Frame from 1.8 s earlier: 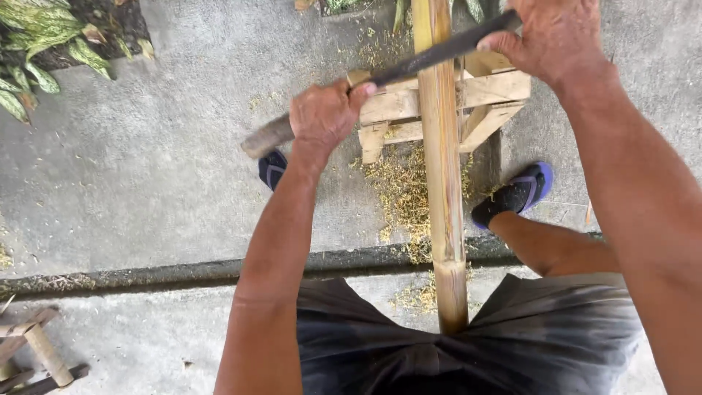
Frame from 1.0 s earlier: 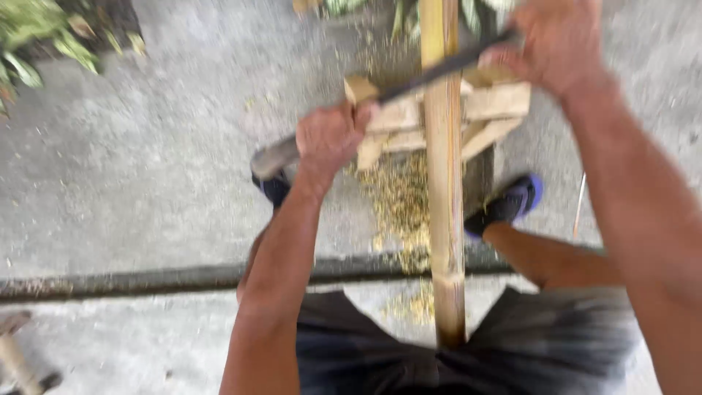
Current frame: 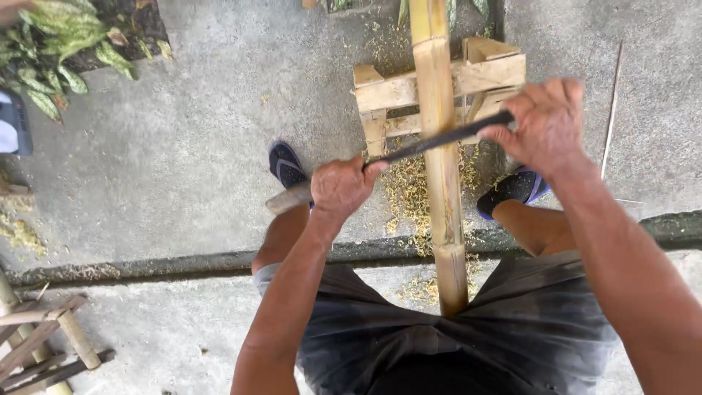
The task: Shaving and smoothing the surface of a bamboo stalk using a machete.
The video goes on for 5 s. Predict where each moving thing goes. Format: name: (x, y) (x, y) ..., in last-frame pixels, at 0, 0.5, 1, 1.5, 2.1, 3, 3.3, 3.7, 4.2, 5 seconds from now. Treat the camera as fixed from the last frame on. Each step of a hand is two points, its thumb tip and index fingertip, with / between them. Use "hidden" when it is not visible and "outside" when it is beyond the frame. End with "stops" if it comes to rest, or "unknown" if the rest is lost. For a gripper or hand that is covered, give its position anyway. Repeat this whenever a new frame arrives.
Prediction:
machete with wooden handle: (417, 148) (398, 59) (403, 62) (407, 107) (429, 206) (426, 203) (408, 100) (428, 215) (424, 193) (425, 166)
left hand: (384, 164)/(358, 177) (370, 74)/(348, 95) (373, 80)/(346, 98) (382, 124)/(356, 134) (400, 224)/(374, 226) (396, 220)/(370, 226) (380, 127)/(354, 137) (397, 223)/(368, 227) (396, 203)/(369, 212) (402, 190)/(373, 197)
right hand: (478, 134)/(512, 118) (467, 46)/(499, 28) unknown

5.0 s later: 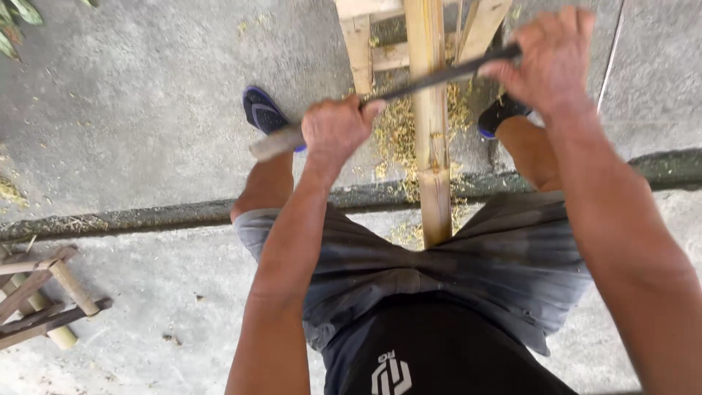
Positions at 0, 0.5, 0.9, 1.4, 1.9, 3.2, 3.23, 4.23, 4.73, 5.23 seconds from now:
machete with wooden handle: (410, 88) (417, 131) (410, 94) (412, 113) (416, 155) (407, 131) (406, 123) (392, 76) outside outside
left hand: (384, 114)/(355, 126) (390, 135)/(361, 145) (382, 111)/(356, 123) (385, 133)/(357, 146) (384, 159)/(360, 164) (380, 142)/(352, 151) (380, 134)/(351, 144) (356, 95)/(329, 115) outside outside
right hand: (484, 90)/(520, 68) (489, 124)/(521, 111) (486, 95)/(514, 65) (483, 113)/(514, 87) (474, 136)/(506, 112) (475, 115)/(506, 108) (474, 107)/(505, 98) (457, 58)/(495, 38) unknown

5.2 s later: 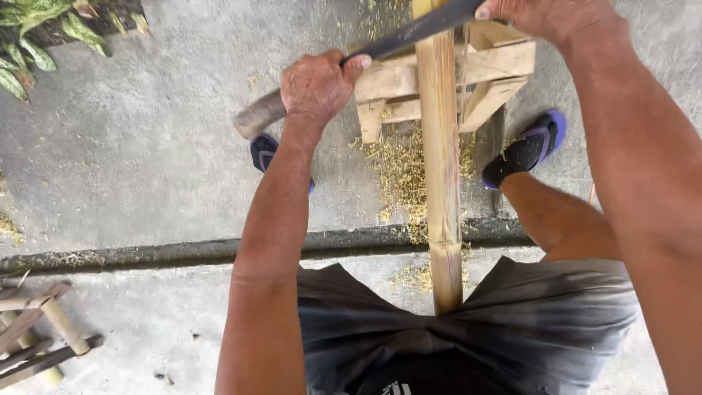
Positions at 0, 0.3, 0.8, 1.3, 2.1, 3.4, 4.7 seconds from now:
machete with wooden handle: (399, 38) (403, 57) (402, 72) (417, 144) (411, 196) (408, 107) (406, 94)
left hand: (368, 77)/(344, 91) (368, 88)/(345, 102) (371, 97)/(350, 111) (387, 167)/(360, 176) (362, 244)/(346, 221) (334, 127)/(323, 133) (326, 133)/(317, 133)
right hand: (475, 21)/(488, 17) (475, 45)/(499, 20) (476, 54)/(498, 34) (485, 136)/(517, 124) (490, 175)/(524, 156) (500, 89)/(524, 56) (488, 71)/(511, 35)

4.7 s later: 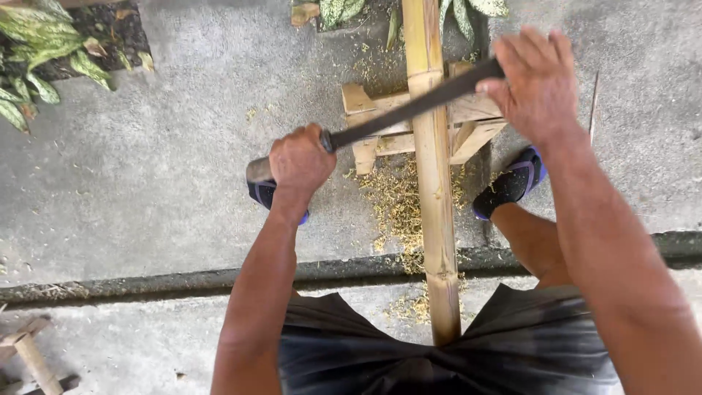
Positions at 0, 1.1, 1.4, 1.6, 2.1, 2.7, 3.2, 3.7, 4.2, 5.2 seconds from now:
machete with wooden handle: (404, 112) (406, 115) (407, 112) (407, 118) (340, 118) (305, 207) (301, 252) (308, 210) (317, 221) (343, 220)
bamboo stalk: (433, 167) (433, 167) (433, 167) (433, 167) (433, 167) (435, 200) (430, 196) (432, 162) (455, 158) (424, 222)
left hand: (327, 149)/(319, 149) (329, 142)/(321, 144) (325, 136)/(320, 137) (328, 141)/(319, 146) (343, 172)/(331, 163) (345, 275)/(357, 279) (344, 301)/(349, 295) (348, 247)/(348, 248) (340, 246)/(359, 250) (339, 289)/(354, 281)
right hand: (480, 90)/(501, 56) (494, 90)/(514, 57) (497, 95)/(513, 56) (494, 94)/(508, 64) (453, 35)/(468, 4) (418, 279)/(413, 252) (413, 287)/(449, 246) (427, 290)/(461, 254) (427, 294)/(461, 269) (461, 324)/(464, 300)

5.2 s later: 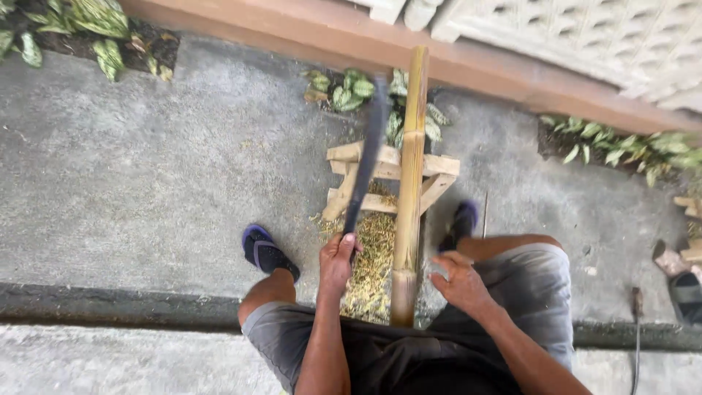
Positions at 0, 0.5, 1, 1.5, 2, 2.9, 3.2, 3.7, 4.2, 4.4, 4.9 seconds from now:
machete with wooden handle: (363, 178) (395, 187) (386, 162) (383, 149) (389, 171) (394, 194) (391, 158) (394, 165) (392, 185) (393, 159) (393, 179)
left hand: (349, 234)/(356, 237) (374, 207)/(355, 219) (369, 167)/(347, 173) (370, 154)/(348, 165) (372, 178)/(350, 184) (376, 202)/(351, 213) (381, 162)/(361, 168) (376, 170)/(353, 178) (373, 187)/(353, 193) (372, 173)/(352, 178) (375, 184)/(359, 186)
right hand: (432, 276)/(433, 258) (432, 170)/(440, 139) (425, 159)/(429, 149) (421, 157)/(429, 152) (432, 176)/(439, 161) (438, 188)/(453, 179) (442, 166)/(451, 153) (439, 164)/(448, 158) (435, 179)/(447, 172) (430, 163)/(442, 159) (439, 180)/(447, 166)

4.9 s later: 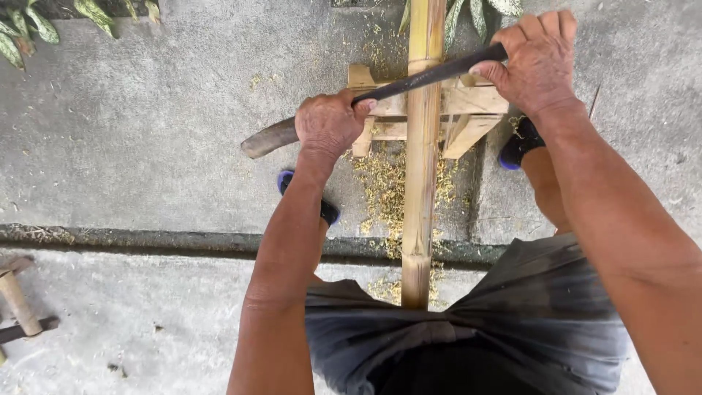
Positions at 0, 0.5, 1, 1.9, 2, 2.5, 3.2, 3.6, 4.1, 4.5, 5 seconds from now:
machete with wooden handle: (404, 84) (405, 165) (398, 64) (402, 208) (400, 178) (390, 89) (390, 69) (390, 118) (394, 73) (396, 107) (395, 101)
left hand: (371, 99)/(350, 102) (375, 178)/(347, 191) (370, 79)/(352, 73) (372, 207)/(344, 211) (367, 191)/(341, 196) (350, 110)/(329, 122) (354, 100)/(333, 109) (360, 135)/(337, 143) (360, 102)/(336, 111) (359, 134)/(337, 144) (357, 122)/(334, 133)
right hand: (482, 77)/(506, 44) (467, 162)/(495, 139) (480, 69)/(508, 48) (462, 201)/(489, 177) (459, 181)/(486, 155) (451, 64)/(479, 35) (459, 65)/(481, 34) (457, 105)/(476, 80) (460, 63)/(485, 38) (462, 108)/(492, 77) (456, 82)/(476, 52)

